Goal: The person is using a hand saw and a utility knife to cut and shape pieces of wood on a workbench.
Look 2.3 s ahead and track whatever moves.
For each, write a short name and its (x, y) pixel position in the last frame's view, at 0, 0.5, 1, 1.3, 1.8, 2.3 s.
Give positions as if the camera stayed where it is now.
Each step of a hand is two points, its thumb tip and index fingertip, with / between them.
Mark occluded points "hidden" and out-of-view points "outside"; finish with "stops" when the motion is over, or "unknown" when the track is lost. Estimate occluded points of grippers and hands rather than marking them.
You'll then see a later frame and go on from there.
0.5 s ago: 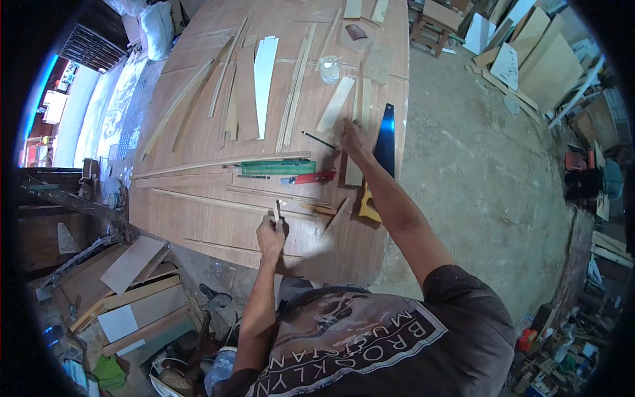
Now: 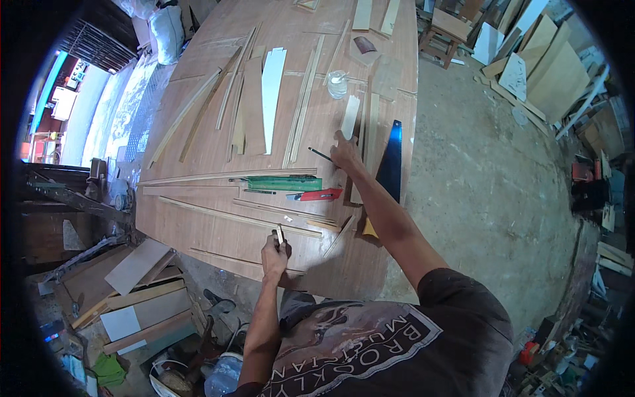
stack of white-faced wood strips: (349, 119) (343, 170) (316, 225) (298, 257) (270, 245) (259, 249)
left hand: (281, 245)/(276, 240) (298, 212)/(297, 205) (309, 213)/(316, 209) (279, 237)/(278, 229) (246, 235)/(247, 234) (228, 201)/(228, 194)
right hand: (330, 147)/(335, 136) (343, 213)/(354, 191) (319, 266)/(331, 241) (316, 282)/(317, 262) (300, 258)/(296, 242) (283, 239)/(284, 231)

